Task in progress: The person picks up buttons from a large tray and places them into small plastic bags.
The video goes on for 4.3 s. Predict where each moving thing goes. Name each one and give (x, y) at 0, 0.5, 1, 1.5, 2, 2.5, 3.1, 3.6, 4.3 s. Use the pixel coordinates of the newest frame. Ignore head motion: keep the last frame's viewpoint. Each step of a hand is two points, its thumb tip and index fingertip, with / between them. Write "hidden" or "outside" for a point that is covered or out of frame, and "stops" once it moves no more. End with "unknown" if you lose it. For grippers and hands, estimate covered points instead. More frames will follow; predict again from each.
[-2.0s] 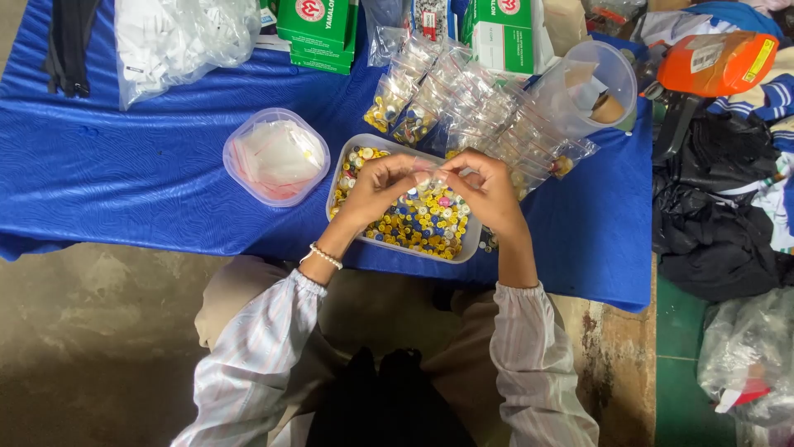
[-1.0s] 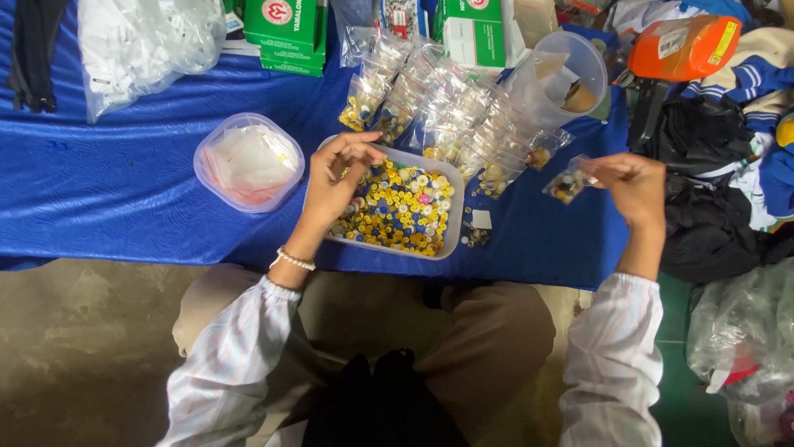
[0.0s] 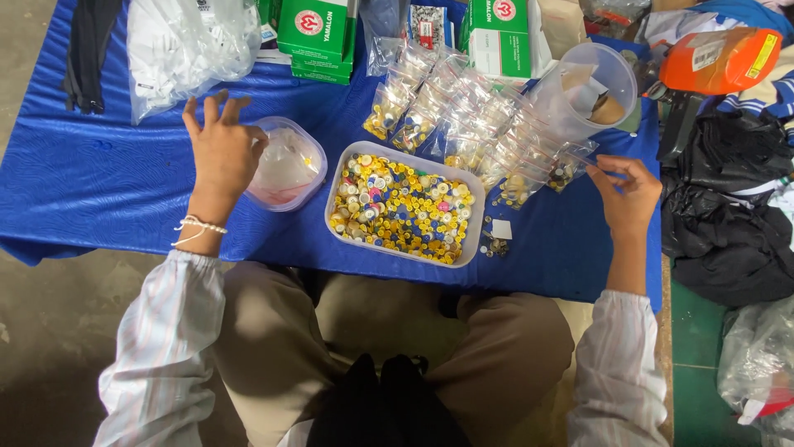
small clear zip bag of buttons: hidden (417, 187) (426, 172) (422, 188) (423, 191) (423, 200) (374, 161) (393, 183) (415, 194)
left hand: (264, 144)/(262, 141) (412, 181)/(415, 173) (414, 189)/(418, 186) (414, 187)/(418, 189) (427, 199)/(425, 195) (426, 210)/(424, 190) (384, 173)/(379, 141) (398, 193)/(397, 170) (421, 201)/(422, 184)
right hand: (590, 167)/(600, 159) (429, 191)/(440, 142) (424, 184)/(429, 176) (433, 187)/(430, 178) (425, 190)/(423, 178) (422, 207)/(426, 194) (363, 235)/(355, 199) (418, 216)/(418, 200) (427, 195)/(432, 179)

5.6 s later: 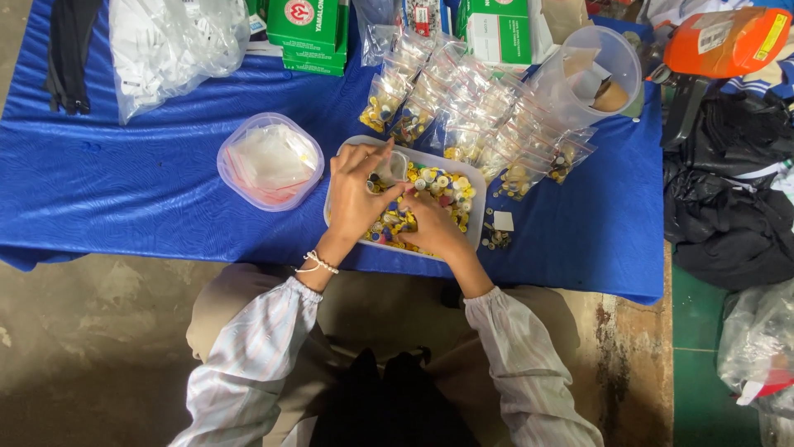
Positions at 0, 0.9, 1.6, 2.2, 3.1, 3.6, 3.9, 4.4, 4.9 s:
small clear zip bag of buttons: (387, 171) (409, 192) (388, 169) (399, 175) (392, 171) (385, 168) (394, 175) (413, 192) (410, 191)
left hand: (404, 184)/(393, 148) (417, 201)/(414, 173) (403, 178)/(392, 143) (409, 193)/(404, 157) (412, 179)/(400, 163) (406, 179)/(391, 137) (407, 186)/(400, 150) (421, 203)/(418, 172) (419, 199)/(415, 170)
right hand: (391, 234)/(400, 210) (423, 189)/(422, 162) (401, 221)/(426, 231) (417, 214)/(415, 205) (432, 201)/(429, 193) (385, 229)/(380, 216) (410, 220)/(416, 207) (425, 186)/(428, 170) (424, 184)/(416, 173)

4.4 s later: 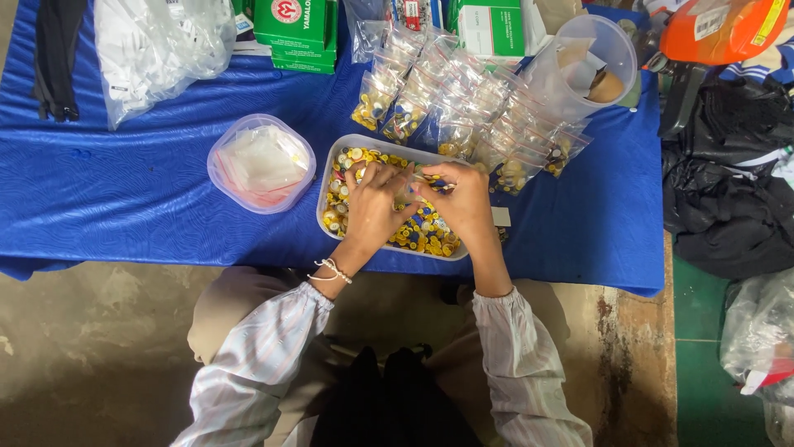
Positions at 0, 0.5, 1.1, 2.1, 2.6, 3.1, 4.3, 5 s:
small clear zip bag of buttons: (406, 190) (403, 189) (410, 191) (597, 166) (573, 173) (555, 157) (565, 158) (565, 158)
small clear zip bag of buttons: hidden hidden hidden hidden hidden hidden (342, 115) (398, 187)
left hand: (415, 201)/(410, 170) (413, 196)/(407, 167) (414, 190)/(415, 183) (380, 168)/(391, 134) (350, 140)/(377, 128) (298, 123)/(312, 112) (307, 137)/(315, 130) (375, 146)/(379, 146)
right hand: (418, 183)/(420, 167) (416, 182)/(408, 170) (426, 186)/(415, 177) (540, 175)/(538, 166) (593, 163)/(591, 162) (563, 144)/(561, 142) (452, 205)/(447, 190) (432, 190)/(432, 195)

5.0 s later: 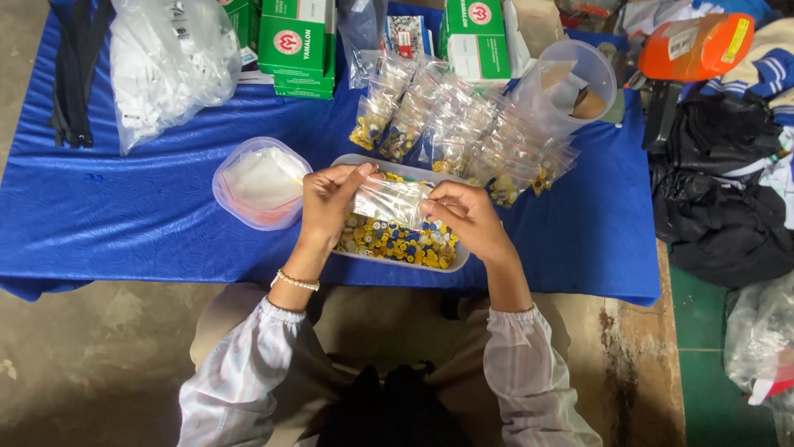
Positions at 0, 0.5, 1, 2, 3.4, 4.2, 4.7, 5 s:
small clear zip bag of buttons: (392, 201) (412, 198) (400, 195) (404, 195) (396, 209) (369, 181) (383, 192) (398, 206)
pinch of buttons: hidden hidden hidden hidden hidden hidden (415, 224) (428, 194)
left hand: (369, 163)/(373, 163) (426, 218)/(420, 216) (392, 198)/(393, 203) (405, 196)/(398, 185) (409, 217)/(398, 196) (390, 190)/(370, 161) (391, 204)/(383, 183) (406, 218)/(396, 199)
right hand: (424, 204)/(424, 209) (421, 208)/(422, 214) (416, 195)/(401, 198) (420, 197)/(415, 184) (410, 204)/(411, 189) (354, 243)/(362, 224) (399, 233)/(396, 225) (416, 196)/(417, 184)

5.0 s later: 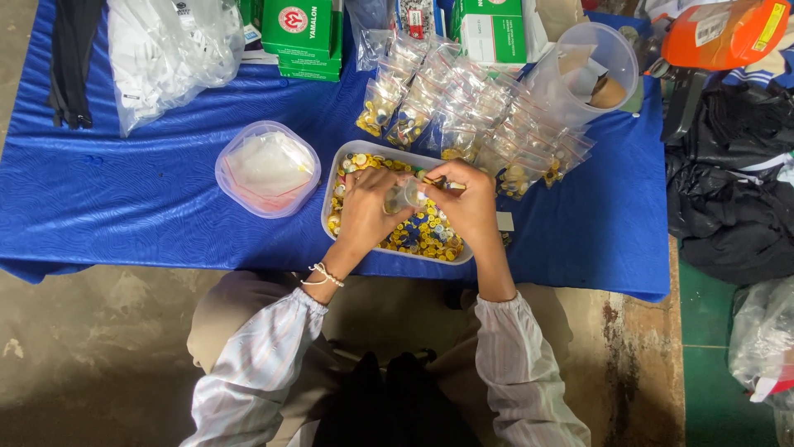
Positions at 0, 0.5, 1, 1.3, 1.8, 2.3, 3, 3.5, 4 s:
small clear zip bag of buttons: (406, 195) (405, 190) (390, 181) (392, 182) (409, 199) (407, 193) (385, 177) (406, 197) (405, 197)
pinch of buttons: hidden hidden hidden (405, 223) (434, 193) hidden hidden hidden hidden
left hand: (413, 208)/(403, 187) (410, 201)/(403, 181) (397, 192)/(389, 171) (397, 194)/(392, 168) (415, 211)/(408, 188) (420, 201)/(414, 179) (393, 186)/(388, 159) (415, 206)/(410, 183) (422, 207)/(411, 190)
right hand: (425, 184)/(426, 172) (423, 177)/(422, 165) (386, 240)/(403, 216) (394, 232)/(391, 224) (421, 201)/(420, 181) (446, 186)/(426, 172) (395, 221)/(395, 215) (423, 195)/(422, 168) (417, 197)/(415, 186)

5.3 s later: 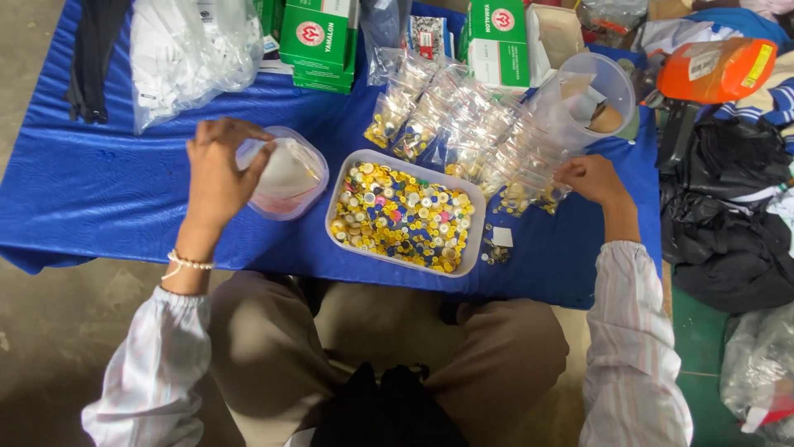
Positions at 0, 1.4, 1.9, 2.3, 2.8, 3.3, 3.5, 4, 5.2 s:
small clear zip bag: hidden (387, 153) (426, 185) (421, 195) (414, 200) (386, 184) (382, 183) (387, 189) (380, 167)
left hand: (271, 150)/(270, 145) (360, 153)/(359, 153) (430, 196)/(429, 205) (410, 197)/(400, 206) (414, 201)/(408, 193) (392, 192)/(388, 168) (381, 202)/(386, 165) (392, 209)/(394, 172) (404, 185)/(387, 153)
right hand: (556, 176)/(557, 175) (437, 196)/(437, 167) (423, 199)/(427, 194) (431, 192)/(434, 188) (421, 208)/(421, 193) (409, 216)/(417, 219) (363, 233)/(384, 229) (394, 236)/(392, 228) (417, 217)/(422, 197)

